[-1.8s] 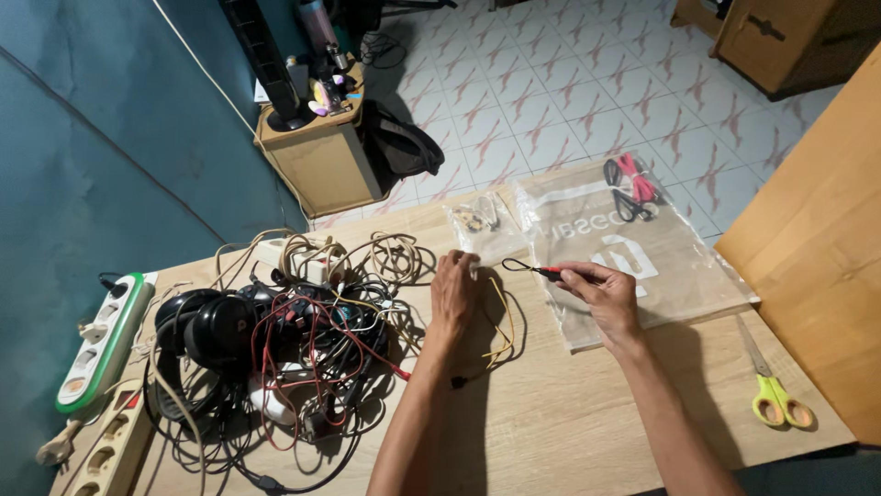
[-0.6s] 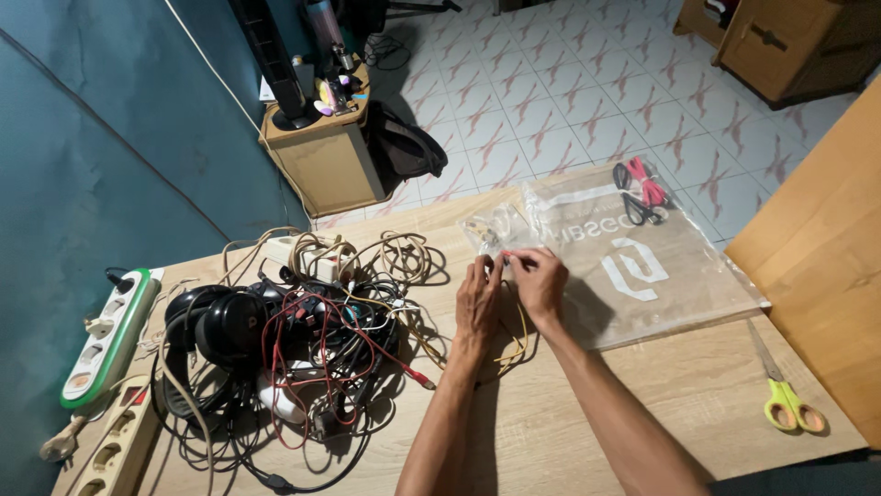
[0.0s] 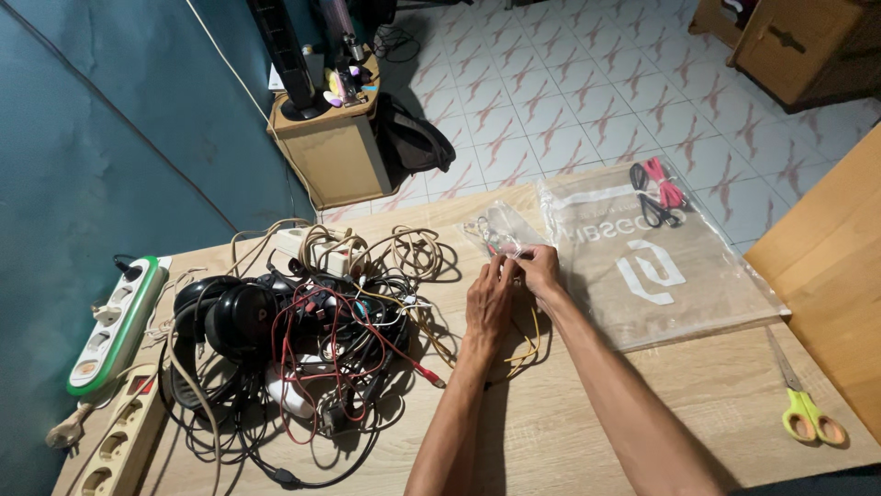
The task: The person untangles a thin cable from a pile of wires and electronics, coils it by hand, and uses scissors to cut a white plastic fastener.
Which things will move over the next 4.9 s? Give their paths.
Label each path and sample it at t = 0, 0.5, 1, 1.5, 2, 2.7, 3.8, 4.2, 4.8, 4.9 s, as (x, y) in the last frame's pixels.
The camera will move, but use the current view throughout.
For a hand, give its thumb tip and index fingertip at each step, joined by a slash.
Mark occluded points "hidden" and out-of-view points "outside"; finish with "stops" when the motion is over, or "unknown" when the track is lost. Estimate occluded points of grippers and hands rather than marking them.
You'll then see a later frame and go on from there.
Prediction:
short black cable with red and green plugs: (507, 252) (502, 247) (485, 221) stops
short white USB cable: (407, 300) (407, 300) (407, 300) (407, 300) (407, 300) (407, 300) (418, 297) (417, 275) (475, 260) (487, 271)
left hand: (509, 286)/(509, 261) (505, 277)/(498, 256) (497, 273)/(503, 269) (505, 273)/(488, 245) (508, 275)/(495, 245) (367, 369)/(364, 354) (412, 385)/(403, 378) (407, 383)/(398, 376) (442, 304)/(454, 285) (453, 295)/(466, 281)
right hand: (509, 254)/(502, 247) (515, 256)/(509, 248) (526, 260)/(516, 254) (512, 272)/(508, 246) (532, 279)/(515, 249) (445, 357)/(442, 345) (428, 325)/(429, 301) (425, 275)/(427, 271) (496, 301)/(489, 295) (501, 316)/(493, 304)

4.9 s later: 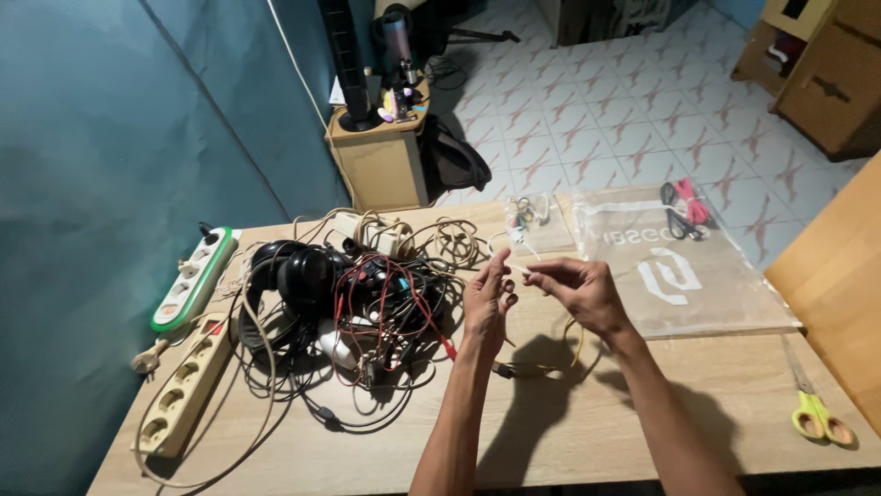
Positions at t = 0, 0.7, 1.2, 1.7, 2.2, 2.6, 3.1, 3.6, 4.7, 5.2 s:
short white USB cable: (523, 258) (531, 271) (530, 270) (535, 270) (537, 272) (538, 274) (537, 272) (537, 295) (539, 319) (541, 319)
left hand: (496, 260)/(508, 252) (487, 265)/(489, 257) (476, 261)/(479, 255) (464, 260)/(472, 251) (462, 262)/(469, 254) (463, 263)/(473, 256) (458, 261)/(466, 252) (469, 264)/(476, 252) (543, 291)/(545, 288) (546, 293)/(545, 290)
right hand: (537, 279)/(530, 268) (583, 269)/(580, 259) (599, 262)/(592, 258) (612, 261)/(606, 257) (614, 260)/(607, 256) (618, 262)/(609, 255) (617, 258)/(607, 252) (611, 260)/(600, 256) (550, 293)/(547, 291) (550, 291)/(548, 299)

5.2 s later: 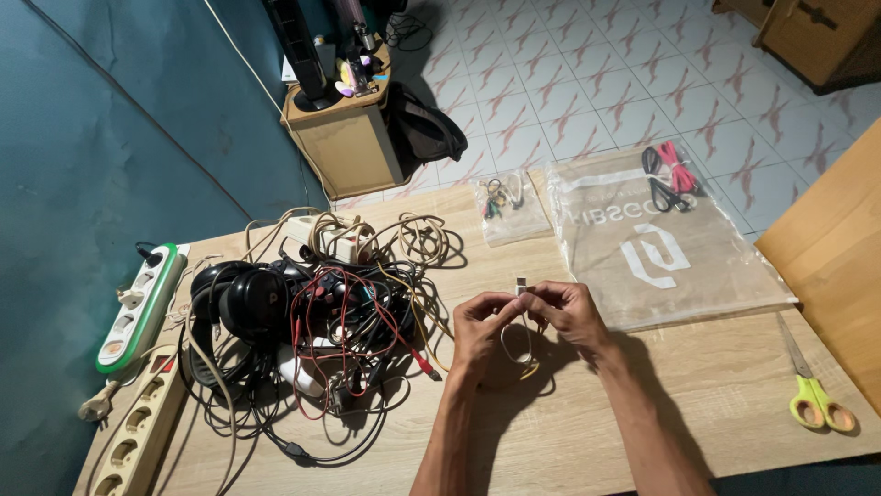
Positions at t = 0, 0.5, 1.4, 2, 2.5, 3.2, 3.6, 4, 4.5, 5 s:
short white USB cable: (520, 320) (553, 288) (561, 285) (558, 282) (537, 277) (506, 298) (509, 292) (514, 297) (530, 293) (528, 282)
left hand: (518, 304)/(518, 299) (532, 314)/(538, 316) (524, 311)/(529, 303) (525, 307)/(530, 304) (499, 294)/(504, 280) (482, 287)/(496, 288) (498, 291)/(499, 275) (507, 295)/(506, 287) (520, 304)/(522, 282) (523, 308)/(519, 280)
right hand: (523, 300)/(522, 308) (575, 261)/(569, 266) (595, 258)/(585, 261) (591, 259)/(583, 264) (573, 266)/(563, 267) (517, 291)/(512, 296) (521, 292)/(512, 291) (520, 293)/(513, 293) (530, 285)/(527, 290) (530, 284)/(527, 287)

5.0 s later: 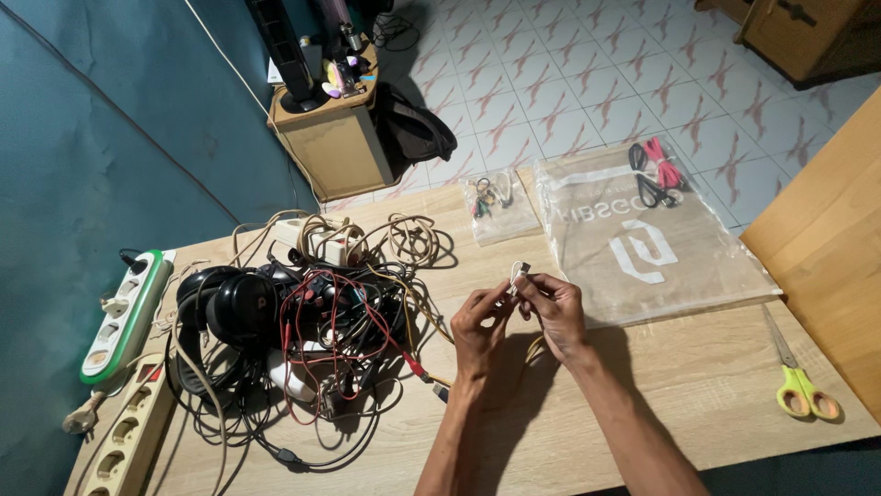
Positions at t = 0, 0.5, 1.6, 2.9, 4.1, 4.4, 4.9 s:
short white USB cable: (516, 281) (518, 289) (505, 300) (401, 364) (252, 344) (270, 321) (269, 326)
left hand: (512, 307)/(508, 279) (503, 307)/(509, 286) (498, 309)/(499, 293) (393, 370)/(389, 347) (70, 318)/(69, 316) (153, 306)/(146, 308) (165, 318)/(157, 319)
right hand: (519, 283)/(516, 286) (526, 292)/(514, 278) (514, 294)/(507, 292) (440, 348)/(432, 338) (315, 332)/(311, 319) (330, 320)/(326, 308) (326, 325)/(321, 313)

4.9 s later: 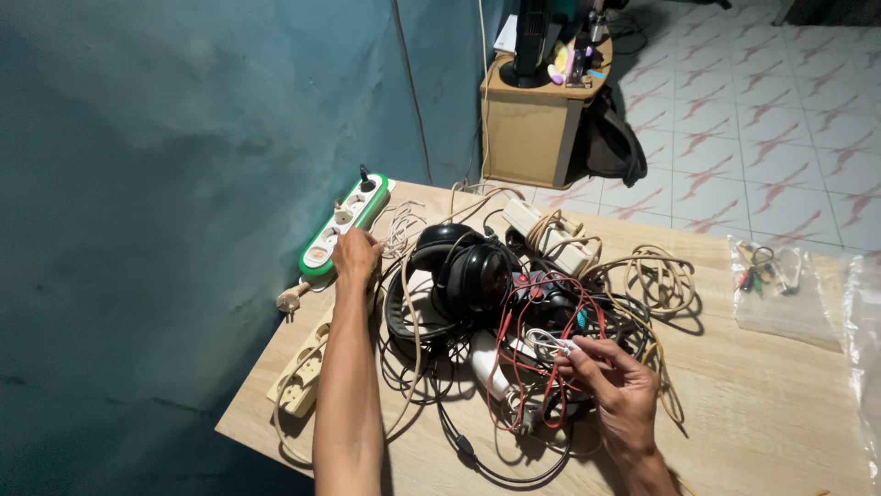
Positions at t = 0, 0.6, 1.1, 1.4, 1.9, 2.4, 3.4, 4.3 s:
short white USB cable: (551, 342) (573, 346) (727, 414) (846, 466) outside stops
thin white twist tie: (384, 245) (407, 202) (682, 352) (832, 445) outside outside outside (877, 490)
left hand: (382, 248)/(374, 245) (394, 195)/(395, 192) (674, 350)/(669, 339) (835, 440)/(810, 423) outside outside outside outside/(852, 460)
right hand: (578, 355)/(574, 339) (595, 358)/(594, 340) (748, 417)/(738, 394) (853, 452)/(840, 435) outside outside outside outside

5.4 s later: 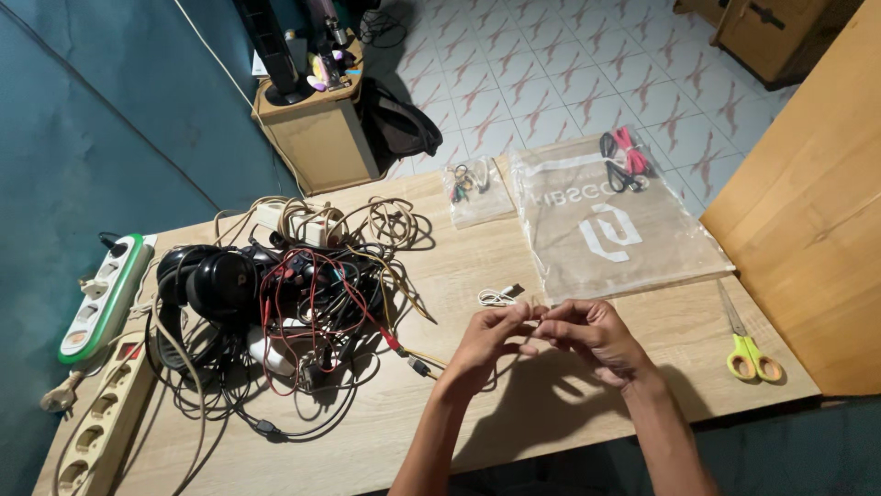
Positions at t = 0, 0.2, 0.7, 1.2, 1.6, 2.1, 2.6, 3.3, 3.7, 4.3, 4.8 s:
thin white twist tie: (533, 321) (529, 322) (533, 324) (554, 310) (554, 296) (524, 280) (510, 276) (522, 283) (514, 281) (527, 288) (504, 277)
yellow-handled scissors: (743, 343) (743, 343) (743, 343) (743, 343) (741, 334) (641, 324) (541, 317) (533, 302) (581, 290) (715, 328) (719, 334)
left hand: (519, 307)/(542, 313) (512, 305)/(525, 313) (504, 304)/(513, 299) (548, 305)/(540, 276) (553, 292)/(546, 260) (521, 280)/(508, 247) (501, 278)/(488, 242) (519, 296)/(516, 252) (510, 290)/(497, 244) (519, 283)/(522, 272) (497, 273)/(501, 261)
right hand: (552, 326)/(546, 323) (546, 337)/(542, 332) (549, 336)/(550, 331) (572, 349)/(567, 330) (733, 356)/(759, 340) (657, 355)/(638, 325) (572, 342)/(540, 345) (557, 319)/(537, 321) (577, 321)/(576, 287) (719, 362)/(741, 345) (514, 303)/(517, 286)

